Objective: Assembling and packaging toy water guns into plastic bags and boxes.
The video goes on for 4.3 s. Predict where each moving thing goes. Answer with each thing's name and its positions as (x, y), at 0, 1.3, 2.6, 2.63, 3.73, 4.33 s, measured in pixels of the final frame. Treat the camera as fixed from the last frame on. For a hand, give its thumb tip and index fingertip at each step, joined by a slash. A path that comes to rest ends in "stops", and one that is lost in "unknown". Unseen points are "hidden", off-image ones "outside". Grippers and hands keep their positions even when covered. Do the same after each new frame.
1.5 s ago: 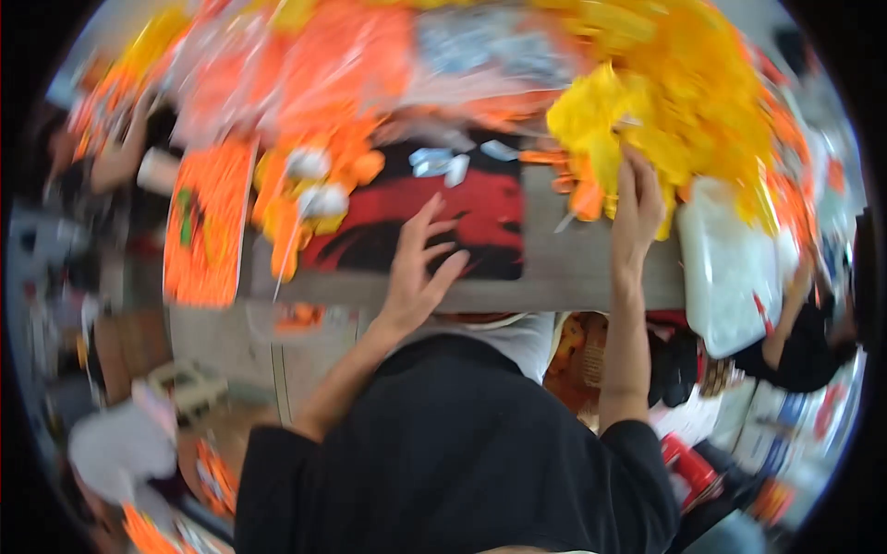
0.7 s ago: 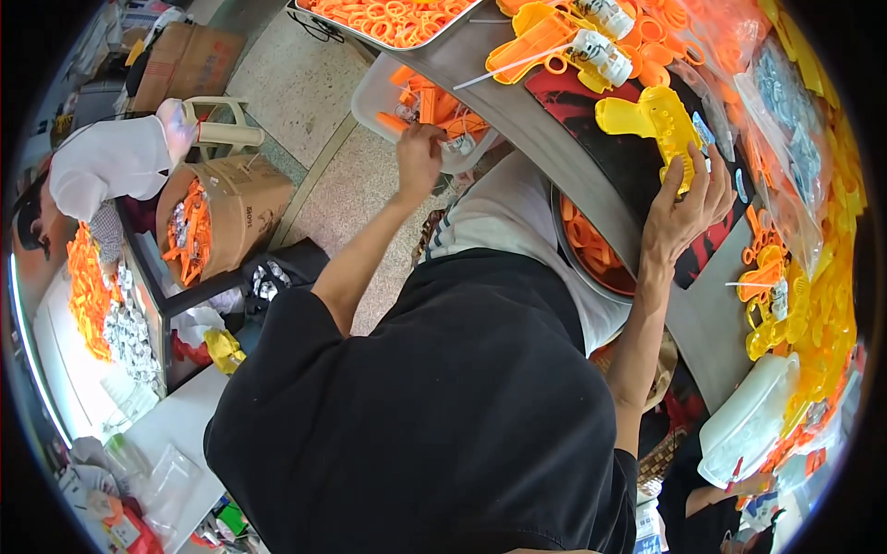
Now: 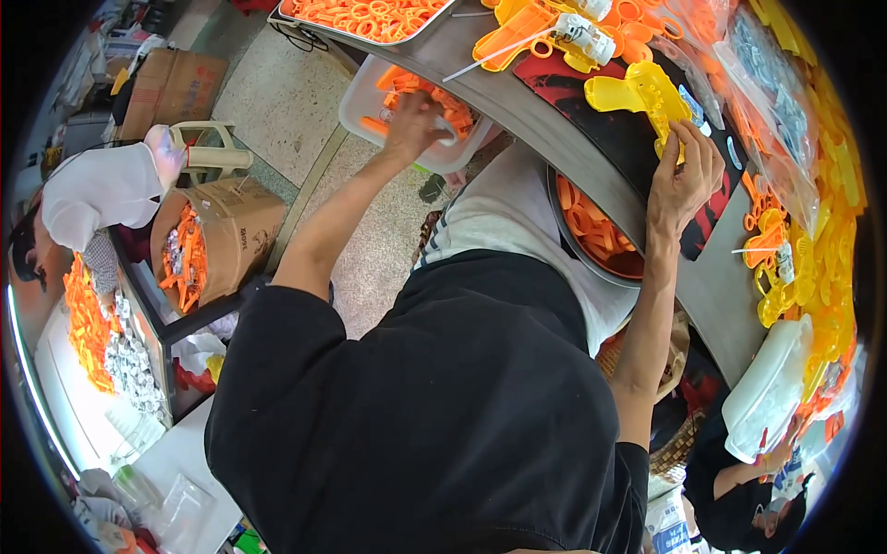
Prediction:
yellow toy gun shell: (646, 97) (646, 97) (652, 121) (653, 122) (649, 134) (657, 123)
white pump mechanism with tube: hidden (639, 230) (686, 218) (686, 218) (671, 212) (649, 166)
orange handle insert: hidden (594, 216) (736, 259) (736, 259) (736, 259) (705, 235)
left hand: (442, 142)/(441, 114) (650, 208)/(682, 177) (656, 121)/(663, 99) (654, 120)/(662, 100) (655, 144)/(664, 125) (664, 133)/(657, 123)
right hand: (670, 133)/(675, 120) (655, 179)/(632, 181) (686, 164)/(684, 163) (686, 164)/(685, 163) (672, 163)/(673, 170) (720, 248)/(735, 244)

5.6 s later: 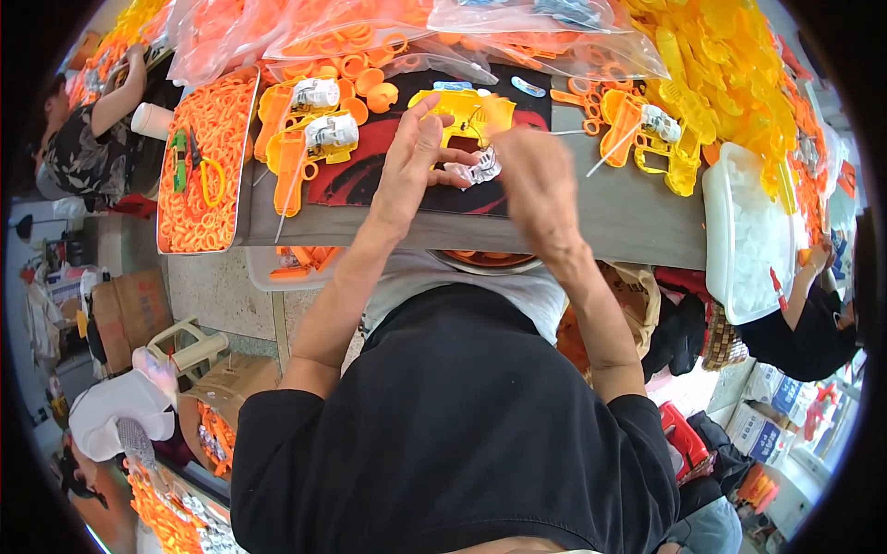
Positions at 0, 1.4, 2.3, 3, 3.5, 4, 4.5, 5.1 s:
yellow toy gun shell: (464, 115) (459, 113) (462, 114) (465, 116) (483, 128) (484, 136) stops
white pump mechanism with tube: (478, 168) (500, 156) (500, 156) (504, 147) (519, 132) (507, 104) (479, 108) (483, 105)
orange handle insert: (496, 118) (448, 132) (447, 126) (450, 127) (461, 131) (422, 173) (410, 173) (415, 172)
left hand: (449, 126)/(444, 103) (456, 145)/(452, 127) (455, 140)/(455, 125) (453, 137)/(451, 120) (477, 135)/(474, 116) (491, 122)/(501, 83) (473, 128)/(487, 91) (478, 125)/(487, 88)
right hand: (499, 170)/(488, 138) (484, 124)/(482, 113) (495, 119)/(487, 117) (500, 168)/(483, 138) (536, 109)/(536, 117) (537, 119)/(539, 131) (471, 206)/(481, 198) (475, 147)/(482, 134)

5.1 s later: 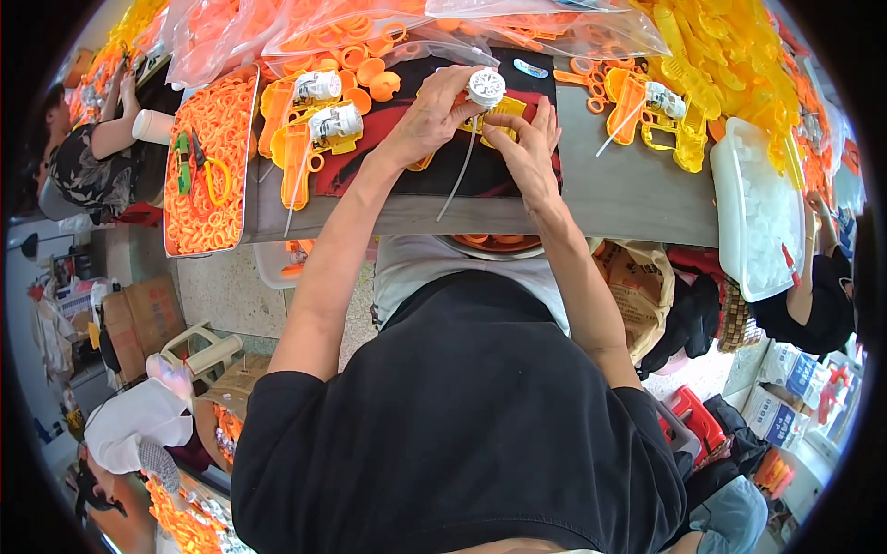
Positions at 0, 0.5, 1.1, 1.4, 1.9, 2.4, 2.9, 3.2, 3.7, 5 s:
yellow toy gun shell: (488, 122) (483, 120) (488, 110) (491, 106) (492, 105) (479, 108) (487, 113) (475, 108) (469, 110) (460, 111)
white pump mechanism with tube: (485, 89) (488, 90) (484, 76) (497, 79) (502, 84) (502, 84) (505, 101) (495, 98) (495, 98) (477, 95)
orange handle insert: (421, 158) (422, 158) (428, 140) (434, 135) (435, 136) (425, 137) (444, 132) (454, 128) (450, 148) hidden
orange ring trigger: hidden hidden hidden hidden hidden hidden hidden (529, 151) (477, 137) hidden
left hand: (482, 109)/(488, 71) (481, 108)/(489, 73) (472, 98)/(482, 62) (479, 95)/(500, 64) (486, 94)/(509, 72) (486, 92)/(497, 70) (493, 113)/(493, 90) (471, 124)/(455, 108) (459, 116)/(448, 103) (464, 113)/(461, 102)
right hand: (480, 131)/(486, 118) (488, 142)/(497, 111) (492, 134)/(523, 69) (496, 125)/(525, 63) (496, 125)/(524, 65) (490, 111)/(524, 57) (588, 114)/(599, 103) (532, 160)/(536, 148) (478, 154)/(481, 136) (493, 115)/(483, 89)

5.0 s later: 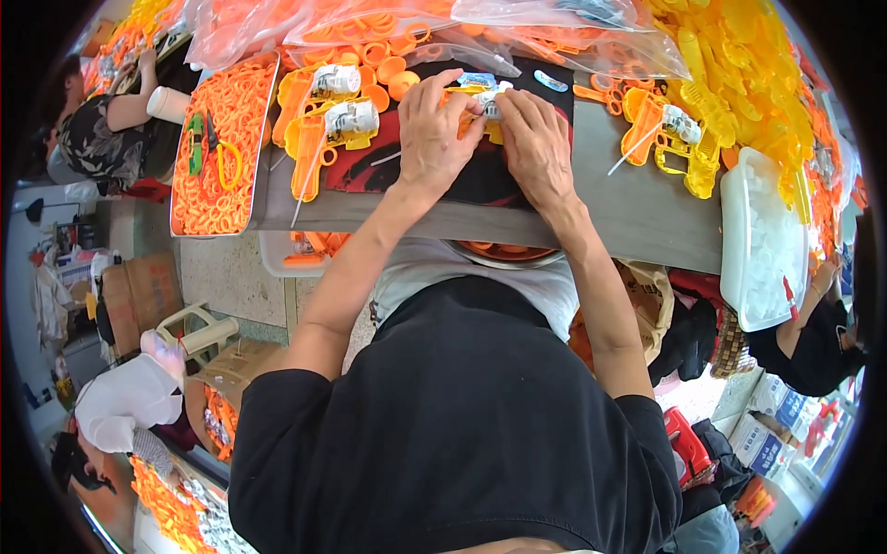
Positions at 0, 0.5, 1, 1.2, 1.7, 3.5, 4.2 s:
yellow toy gun shell: (474, 118) (475, 114) (460, 142) (442, 163) (424, 172) (421, 54) (421, 54)
white pump mechanism with tube: (492, 102) (488, 102) (491, 137) (477, 157) (457, 163) (456, 47) (456, 47)
orange handle insert: hidden hidden (436, 141) (417, 169) (398, 181) (398, 75) (398, 75)
orange ring trigger: hidden hidden hidden (442, 192) (422, 204) (425, 67) (425, 67)
yellow toy gun shell: hidden hidden hidden hidden hidden outside (426, 129)
left hand: (477, 120)/(475, 109) (479, 135)/(484, 115) (464, 177)/(474, 130) (449, 201)/(457, 154) (435, 209)/(431, 168) (503, 137)/(505, 119) (330, 262)/(329, 254)
right hand: (506, 124)/(499, 97) (496, 123)/(497, 100) (516, 98)/(505, 77) (477, 91)/(456, 74) (418, 92)/(397, 62) outside (416, 119)/(420, 91)

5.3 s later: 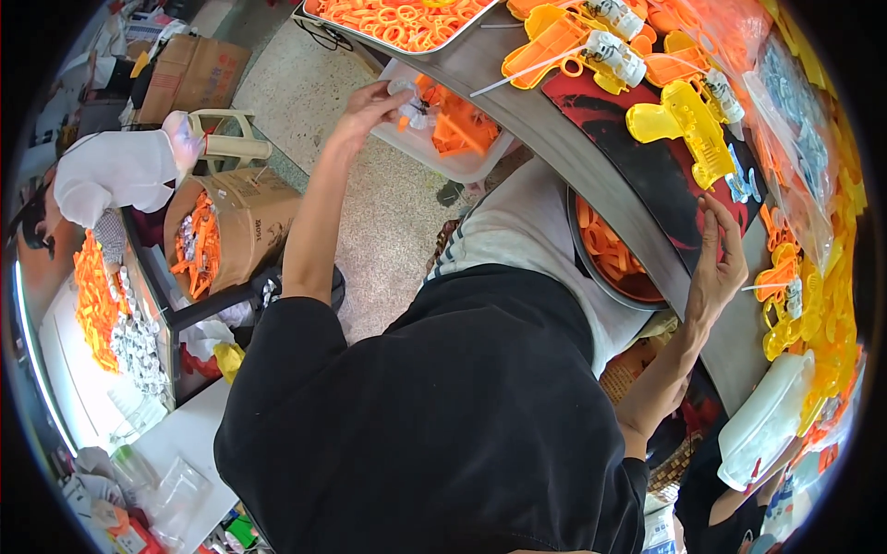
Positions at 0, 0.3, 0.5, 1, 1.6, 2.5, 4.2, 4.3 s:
white pump mechanism with tube: (407, 102) (415, 105) (423, 118) (414, 121) (423, 118) (450, 122) (642, 241) (655, 241)
orange handle insert: hidden hidden hidden hidden hidden hidden (570, 214) (589, 214)
white pump with orange insert: hidden hidden (447, 140) (462, 148) (481, 158) (483, 168) hidden hidden
left hand: (414, 99)/(408, 98) (409, 85)/(411, 103) (415, 102)/(415, 114) (398, 93)/(429, 109) (402, 100)/(424, 106) (439, 95)/(453, 102) (578, 203)/(608, 188) (598, 206)/(635, 191)
right hand: (710, 214)/(709, 198) (697, 223)/(696, 206) (672, 228)/(671, 214) (481, 220)/(479, 199) (466, 148)/(483, 128) (482, 156)/(492, 145) (674, 238)/(628, 199) (688, 240)/(641, 199)

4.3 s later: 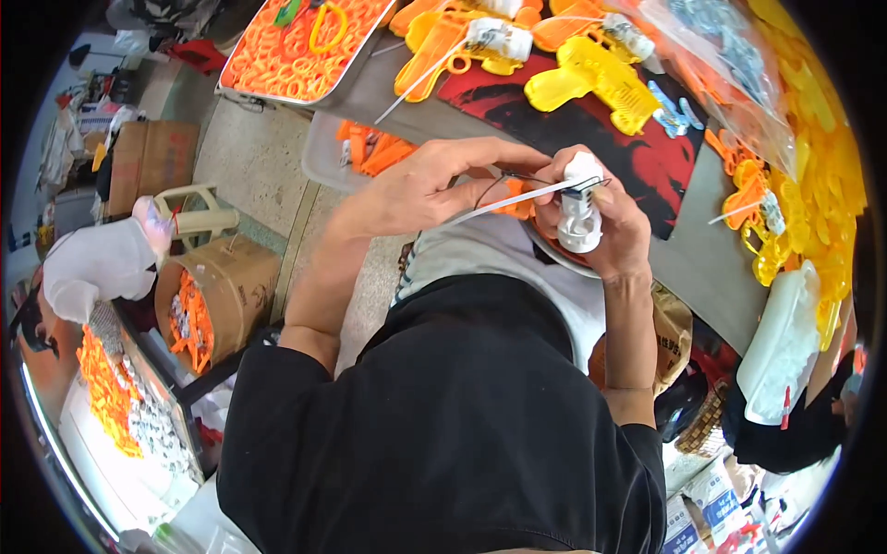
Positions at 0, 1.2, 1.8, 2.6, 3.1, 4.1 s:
yellow toy gun shell: (595, 82) (595, 82) (587, 84) (609, 105) (626, 108) (598, 91)
white pump mechanism with tube: (579, 204) (810, 190) (816, 265) (692, 159) stops
orange handle insert: (513, 199) (689, 187) (706, 199) (721, 209) (721, 209) (608, 235)
left hand: (507, 189)/(541, 161) (785, 124)/(763, 104) (568, 65)/(581, 45) (596, 92)/(605, 75) (612, 94)/(628, 78) (607, 112)/(613, 102)
right hand: (605, 190)/(550, 167) (751, 115)/(773, 118) (779, 196)/(767, 190) (635, 133)/(639, 136) (639, 138)/(647, 142) (615, 120)/(631, 127)

